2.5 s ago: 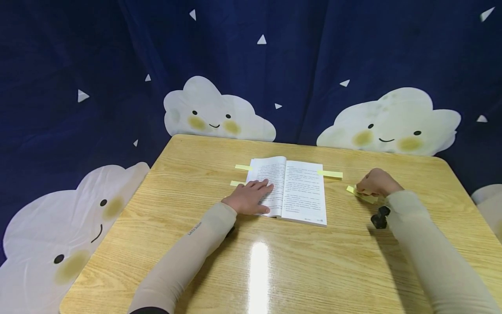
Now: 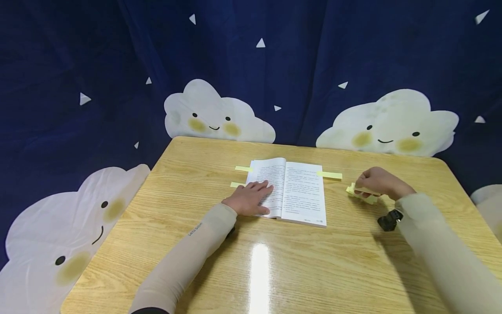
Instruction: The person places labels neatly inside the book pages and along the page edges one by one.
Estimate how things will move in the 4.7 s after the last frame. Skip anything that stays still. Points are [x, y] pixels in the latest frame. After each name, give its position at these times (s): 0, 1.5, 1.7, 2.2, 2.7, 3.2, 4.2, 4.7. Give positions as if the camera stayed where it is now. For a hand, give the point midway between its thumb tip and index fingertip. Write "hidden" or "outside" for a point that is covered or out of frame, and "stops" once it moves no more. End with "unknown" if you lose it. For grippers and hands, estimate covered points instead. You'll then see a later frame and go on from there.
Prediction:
yellow sticky label: [358, 190] [330, 189] stops
right hand: [362, 188] [329, 187] [327, 186] [327, 186] [325, 190] [325, 191] [329, 188] [328, 195]

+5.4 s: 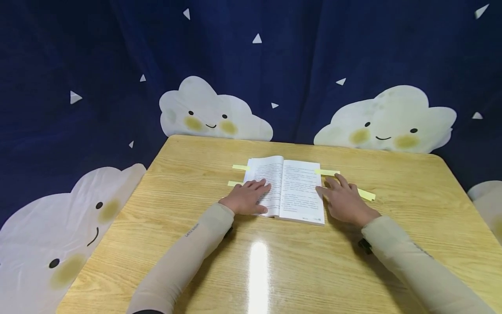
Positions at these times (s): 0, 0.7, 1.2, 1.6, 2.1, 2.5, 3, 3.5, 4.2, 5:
right hand: [325, 193] [331, 194] [329, 193] [338, 185] [366, 184] [362, 186] stops

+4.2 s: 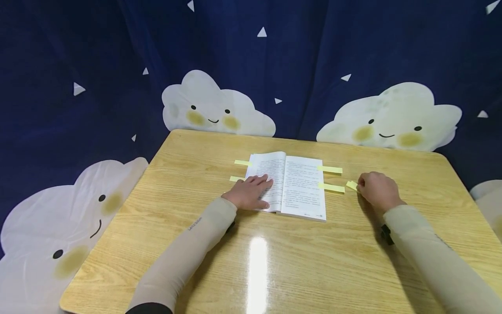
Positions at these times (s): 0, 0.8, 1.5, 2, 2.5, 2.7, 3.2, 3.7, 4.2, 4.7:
yellow sticky label: [354, 186] [354, 185] [363, 183] [357, 183] [348, 183] [342, 184] [332, 189] [325, 200] [324, 205] [323, 206]
right hand: [361, 186] [362, 186] [368, 183] [358, 181] [349, 182] [344, 182] [335, 188] [325, 196] [325, 202] [325, 203]

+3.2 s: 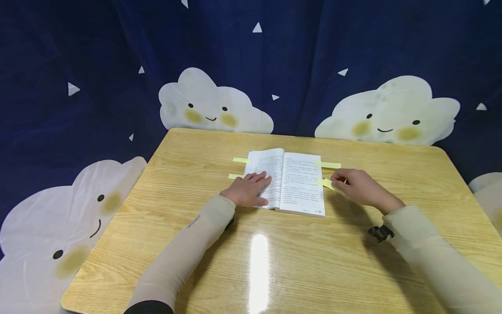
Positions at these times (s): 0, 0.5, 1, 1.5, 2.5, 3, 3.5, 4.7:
yellow sticky label: [330, 185] [323, 196] [323, 201] stops
right hand: [334, 184] [324, 192] [323, 198] [324, 199] [323, 199] [323, 201] [322, 204] [322, 199]

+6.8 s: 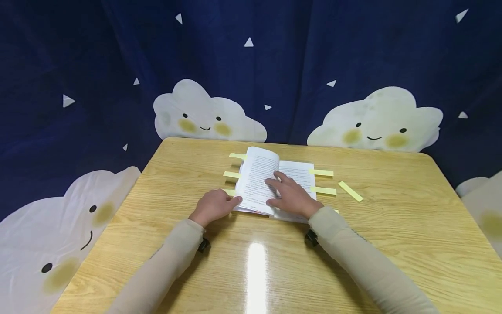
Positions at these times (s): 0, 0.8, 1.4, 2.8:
paperback book: [277, 185] [278, 182] [286, 185] [296, 191]
left hand: [236, 207] [246, 197] [271, 188] unknown
right hand: [269, 191] [270, 185] [275, 182] unknown

